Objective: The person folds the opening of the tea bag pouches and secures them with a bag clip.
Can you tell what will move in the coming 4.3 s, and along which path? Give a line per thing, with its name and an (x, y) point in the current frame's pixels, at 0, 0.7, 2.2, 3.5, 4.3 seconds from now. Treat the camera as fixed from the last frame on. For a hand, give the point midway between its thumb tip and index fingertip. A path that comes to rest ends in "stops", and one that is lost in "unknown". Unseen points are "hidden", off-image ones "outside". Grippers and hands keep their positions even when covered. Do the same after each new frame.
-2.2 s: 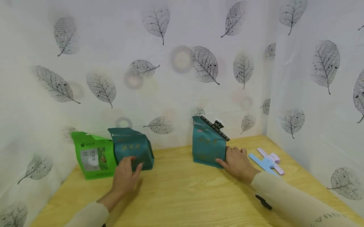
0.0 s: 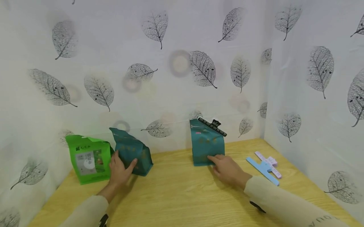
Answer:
teal tea pouch with black clip: (208, 144) (205, 140) (204, 134) stops
teal tea pouch: (131, 152) (141, 153) (167, 159) (186, 166) (191, 175)
left hand: (125, 154) (128, 158) (152, 162) (170, 167) (174, 175)
right hand: (211, 163) (205, 159) (200, 163) (206, 177) (213, 187)

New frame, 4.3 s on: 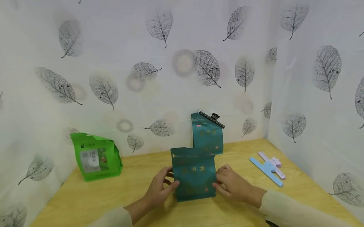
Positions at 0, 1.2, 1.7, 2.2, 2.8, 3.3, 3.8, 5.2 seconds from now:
left hand: (178, 174) (198, 151) (199, 155) (197, 157) (196, 155) (194, 154) (190, 155) (192, 158)
right hand: (216, 186) (205, 156) (202, 158) (201, 156) (202, 155) (198, 158) (205, 164) (209, 151)

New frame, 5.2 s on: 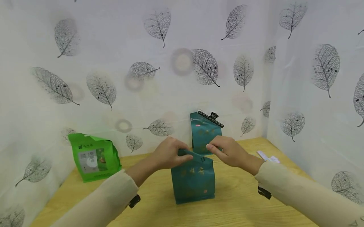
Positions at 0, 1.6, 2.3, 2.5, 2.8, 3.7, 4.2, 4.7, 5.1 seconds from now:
light blue bag clip: hidden (257, 172) (245, 174) (243, 174) (235, 174) (212, 155) (209, 156) (202, 156) (199, 154)
right hand: (208, 151) (254, 168) (245, 173) (240, 174) (233, 171) (215, 153) (212, 155) (205, 155) (201, 152)

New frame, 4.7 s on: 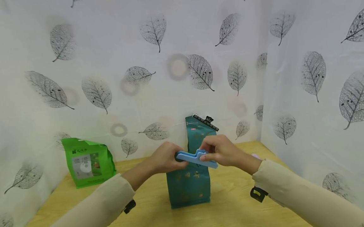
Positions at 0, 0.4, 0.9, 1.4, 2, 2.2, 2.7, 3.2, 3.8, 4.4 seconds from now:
left hand: (184, 164) (186, 160) (189, 161) (189, 161) (182, 164) (182, 171) (182, 181) (182, 183) (182, 181) (180, 180)
right hand: (200, 157) (196, 155) (194, 156) (203, 166) (204, 170) (203, 172) (201, 173) (201, 181) (206, 188) (216, 180)

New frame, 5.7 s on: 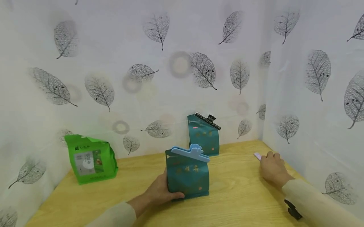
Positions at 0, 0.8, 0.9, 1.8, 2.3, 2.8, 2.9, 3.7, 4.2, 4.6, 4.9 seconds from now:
teal tea pouch: (188, 175) (186, 172) (185, 171) (176, 165) (170, 159) (168, 154) (168, 153) (171, 145) stops
light blue bag clip: (192, 153) (190, 150) (189, 150) (179, 144) (172, 139) (170, 134) (170, 134) (172, 128) stops
pale pink bag clip: (263, 161) (262, 162) (262, 163) (262, 163) (260, 164) (257, 166) (257, 166) (249, 165) (248, 166) stops
left hand: (181, 178) (179, 177) (178, 176) (170, 170) (164, 165) (162, 161) (162, 160) (162, 157) (162, 153) (159, 157) (151, 160)
right hand: (266, 166) (269, 168) (269, 168) (269, 168) (267, 169) (262, 170) (261, 170) (253, 169) (251, 169) stops

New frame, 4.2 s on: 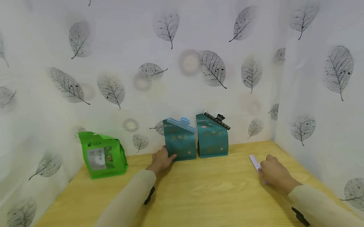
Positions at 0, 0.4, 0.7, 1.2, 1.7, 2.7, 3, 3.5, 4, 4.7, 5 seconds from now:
bright green tea pouch: (102, 155) (102, 155) (102, 155) (102, 155) (102, 155) (106, 157) (108, 157) (115, 160) (126, 162) (145, 166) (152, 166)
pale pink bag clip: (258, 168) (258, 169) (257, 168) (252, 169) (248, 169) (245, 170) (244, 170) (242, 170) (239, 171) (234, 170) (232, 171)
left hand: (170, 151) (167, 156) (159, 158) (143, 160) (113, 163) (88, 166) (91, 166) (99, 168) (110, 172) (129, 175) (136, 175)
right hand: (262, 171) (262, 171) (260, 170) (254, 169) (250, 169) (246, 169) (245, 169) (243, 169) (239, 169) (235, 169) (233, 169)

